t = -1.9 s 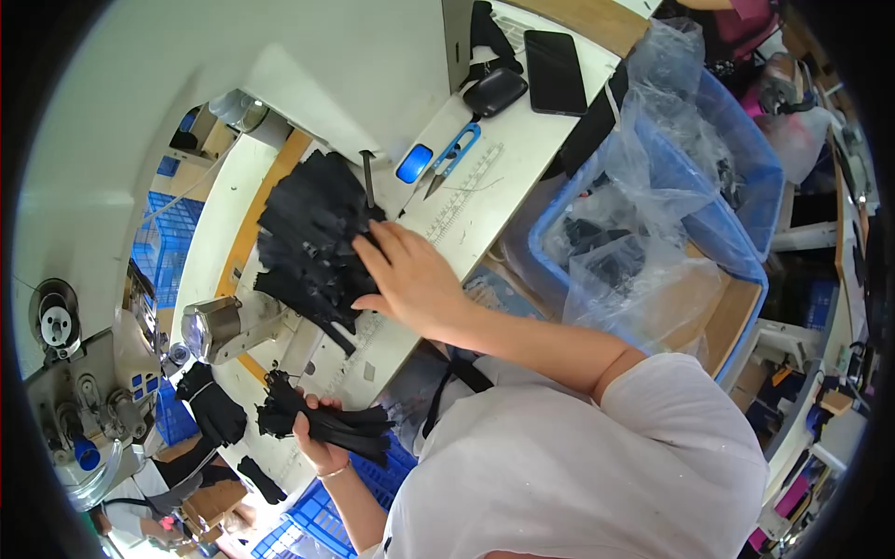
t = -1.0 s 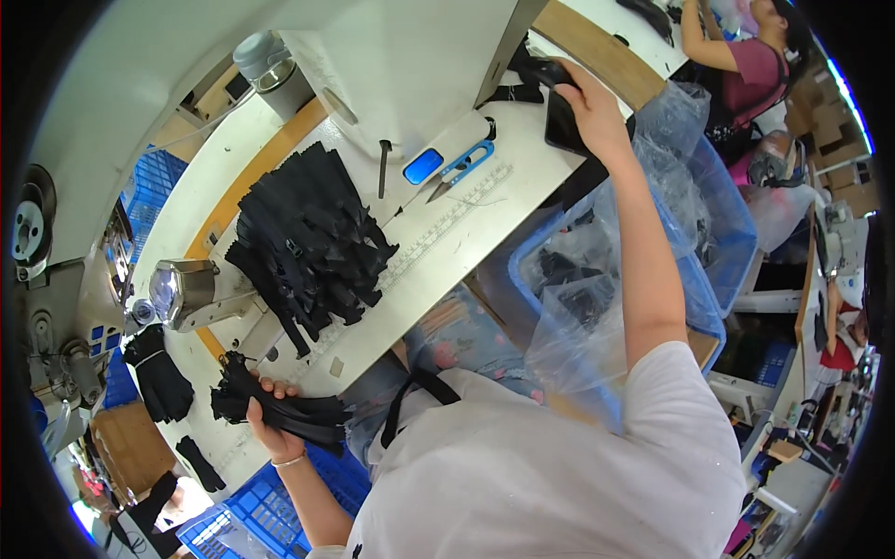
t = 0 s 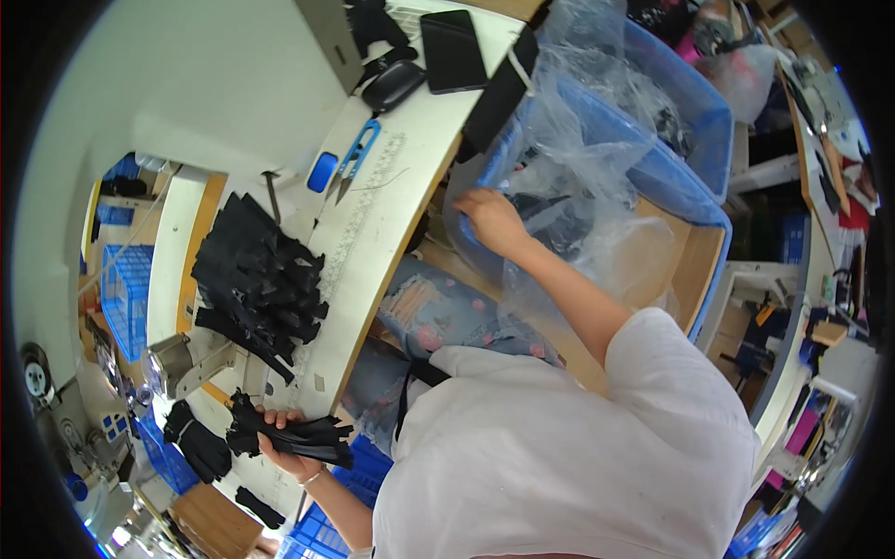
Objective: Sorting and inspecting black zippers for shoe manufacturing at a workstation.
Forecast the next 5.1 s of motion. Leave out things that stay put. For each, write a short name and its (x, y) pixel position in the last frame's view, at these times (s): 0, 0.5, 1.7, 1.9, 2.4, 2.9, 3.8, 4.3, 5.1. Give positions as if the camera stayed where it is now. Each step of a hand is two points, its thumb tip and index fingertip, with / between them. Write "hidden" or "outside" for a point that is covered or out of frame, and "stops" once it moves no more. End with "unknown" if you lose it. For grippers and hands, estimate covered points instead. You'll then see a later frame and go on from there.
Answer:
bundle of black zippers: (288, 435) (295, 436) (292, 432) (291, 434) (294, 436) (294, 437) (299, 432) (309, 444) (274, 440)
thin white elastic band: hidden hidden hidden hidden (372, 173) (371, 147) (332, 266) (307, 410) (281, 474)
left hand: (259, 436)/(256, 410) (268, 437)/(264, 412) (278, 437)/(276, 403) (276, 439)/(270, 402) (282, 443)/(277, 408) (285, 446)/(277, 404) (314, 444)/(297, 399) (336, 462)/(309, 427) (287, 440)/(266, 424)
right hand: (475, 217)/(460, 212) (400, 180)/(387, 164) (423, 175)/(406, 161) (457, 196)/(461, 190) (371, 166)/(375, 159) (357, 143)/(365, 136) (343, 253)/(344, 245) (314, 402)/(299, 396) (345, 482)/(305, 470)

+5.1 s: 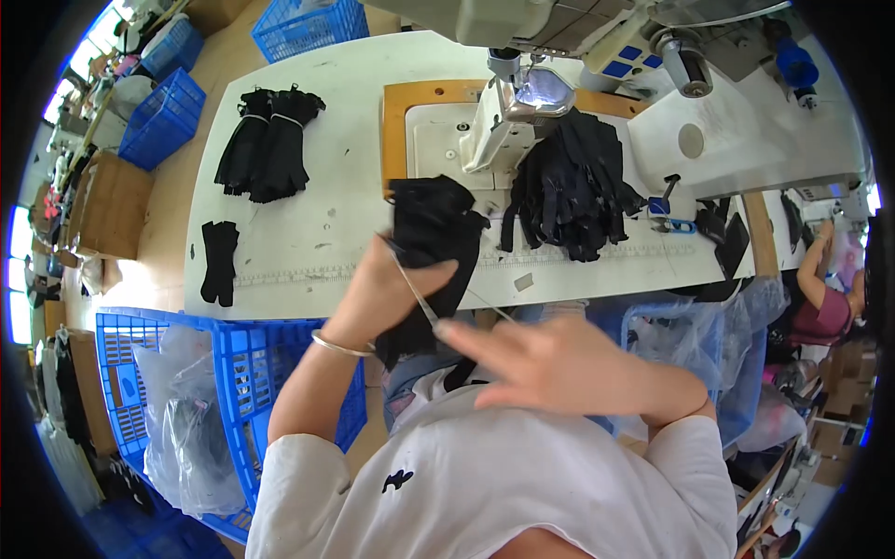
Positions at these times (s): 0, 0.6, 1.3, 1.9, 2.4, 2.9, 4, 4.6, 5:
bundle of black zippers: (431, 259) (424, 274) (387, 231) (340, 128) (340, 128) (340, 128) (320, 113) (329, 123) (329, 123)
thin white elastic band: (417, 292) (484, 252) (416, 200) (351, 97) (351, 97) (351, 97) (326, 95) (333, 93) (333, 93)
small stack of black fabric strips: (218, 263) (218, 263) (218, 263) (218, 263) (227, 258) (458, 239) (479, 229) stops
black zipper: hidden hidden hidden hidden hidden (510, 208) (547, 266) (464, 263) (525, 241)
left hand: (451, 277)/(447, 242) (441, 280)/(446, 248) (418, 205)/(410, 176) (229, 221)/(192, 226) (238, 253)/(217, 249) (470, 237)/(431, 202) (325, 137)/(330, 106) (478, 250)/(479, 262) (491, 273)/(471, 252)
right hand: (494, 375)/(474, 324) (634, 243)/(586, 225) (498, 278)/(496, 234) (527, 311)/(516, 300) (549, 272)/(543, 261) (600, 173)/(603, 158) (575, 289)/(563, 281) (514, 337)/(512, 329) (554, 295)/(551, 271)

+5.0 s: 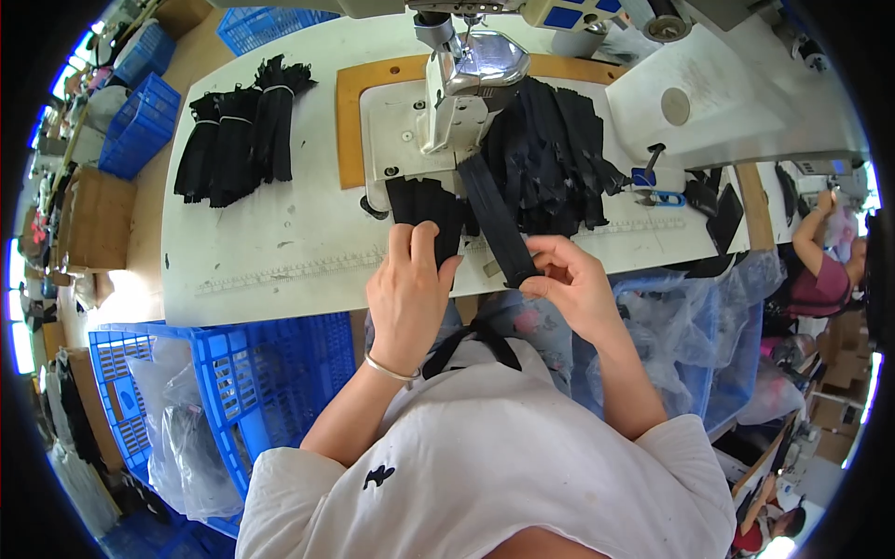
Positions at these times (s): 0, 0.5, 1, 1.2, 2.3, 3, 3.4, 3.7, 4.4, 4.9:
black zipper: (495, 221) (527, 196) (409, 172) (435, 211) (429, 145) (450, 119) (450, 118) (447, 111) (436, 65) (415, 50)
left hand: (456, 260)/(431, 239) (434, 238)/(429, 240) (414, 226)/(426, 231) (420, 220)/(434, 230) (434, 161)/(440, 182) (439, 95)/(450, 115) (442, 91)/(447, 114) (446, 124)/(437, 164) (423, 49)/(433, 65) (397, 30)/(410, 47)
right hand: (526, 280)/(522, 254) (550, 234)/(553, 225) (454, 244)/(461, 241) (459, 246)/(465, 249) (473, 230)/(472, 245) (471, 181)/(469, 194) (467, 179)/(464, 187) (470, 166)/(465, 182) (483, 124)/(478, 144) (561, 229)/(558, 220)

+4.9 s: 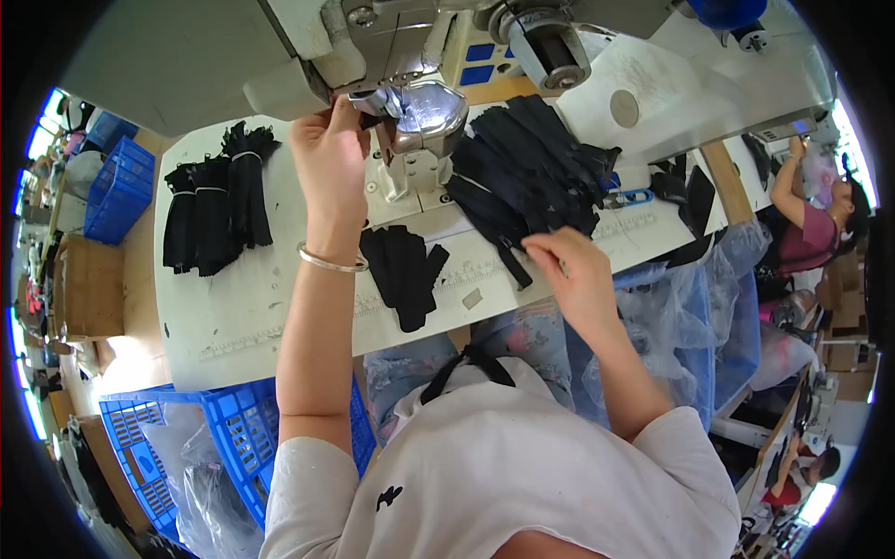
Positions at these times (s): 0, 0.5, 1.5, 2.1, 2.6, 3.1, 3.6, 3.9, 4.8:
black zipper: (366, 115) (310, 261) stops
black zipper: (489, 231) (480, 229) (496, 252) (454, 277) (492, 258) (377, 224) (385, 232) (381, 229) (384, 190)
left hand: (350, 89)/(365, 105) (333, 273)/(316, 269) (518, 314)/(519, 300) (461, 283)/(443, 304) (426, 286)/(416, 279) (377, 262)/(391, 266) (406, 256)/(409, 277) (410, 257)/(412, 275) (392, 199)/(397, 221)
right hand: (534, 252)/(530, 244) (518, 196)/(522, 198) (517, 252)/(522, 235) (497, 352)/(498, 344) (519, 304)/(513, 287) (425, 292)/(430, 280) (427, 277)/(432, 277) (428, 276)/(432, 286) (434, 262)/(442, 270)

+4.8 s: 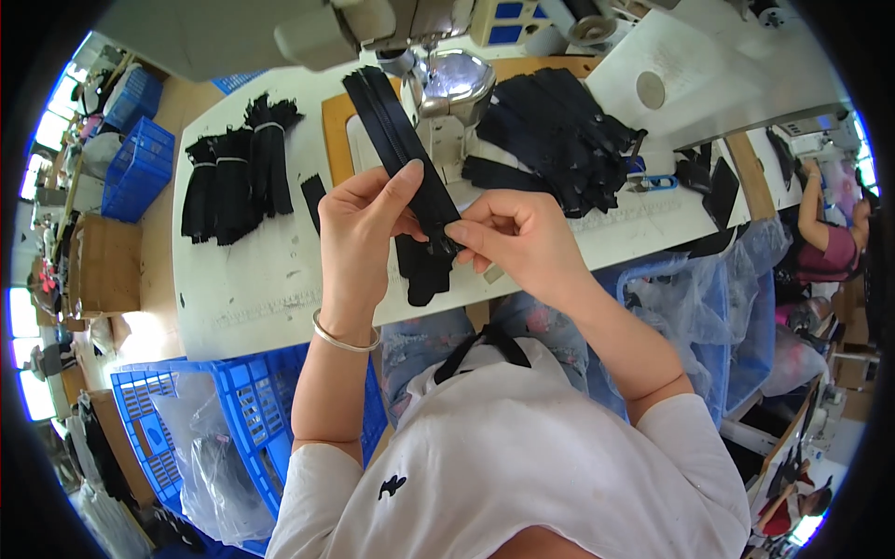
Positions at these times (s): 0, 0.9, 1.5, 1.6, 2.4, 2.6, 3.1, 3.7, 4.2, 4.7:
black zipper: (401, 158) (422, 140) (426, 131) (428, 132) (416, 105) (415, 97) (335, 124) (338, 213) stops
black zipper: (506, 176) (506, 176) (506, 176) (506, 176) (506, 176) (506, 176) (517, 186) (554, 173) (686, 142) (581, 122)
left hand: (410, 167)/(414, 190) (417, 107)/(419, 132) (433, 130)/(436, 156) (434, 148)/(443, 160) (397, 95)/(398, 103) (396, 81)/(398, 89) (333, 142)/(336, 154) (537, 238)/(535, 195) (539, 192)/(557, 152) (543, 187)/(549, 162)
right hand: (451, 232)/(459, 241) (441, 189)/(448, 206) (450, 170)/(455, 183) (451, 170)/(454, 182) (444, 125)/(447, 143) (501, 175)/(496, 184) (564, 185)/(563, 173) (554, 162)/(558, 158) (668, 140)/(666, 128) (587, 134)/(586, 127)

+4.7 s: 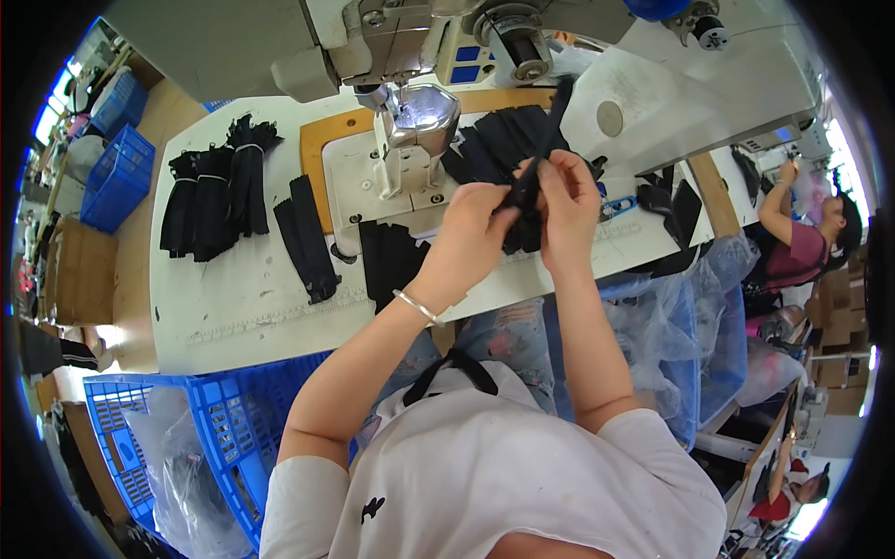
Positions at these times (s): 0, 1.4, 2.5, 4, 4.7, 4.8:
black zipper: (543, 151) (534, 223) (489, 273) (394, 261) (399, 237) (398, 236)
left hand: (504, 213)/(511, 189) (495, 199)/(528, 174) (489, 270)/(475, 289) (391, 284)/(410, 295) (417, 263)/(413, 282) (416, 263)/(417, 276)
right hand: (546, 162)/(546, 156) (551, 203)/(536, 191) (485, 318)/(488, 308) (424, 293)/(430, 291) (434, 279)/(433, 290) (432, 279)/(432, 290)

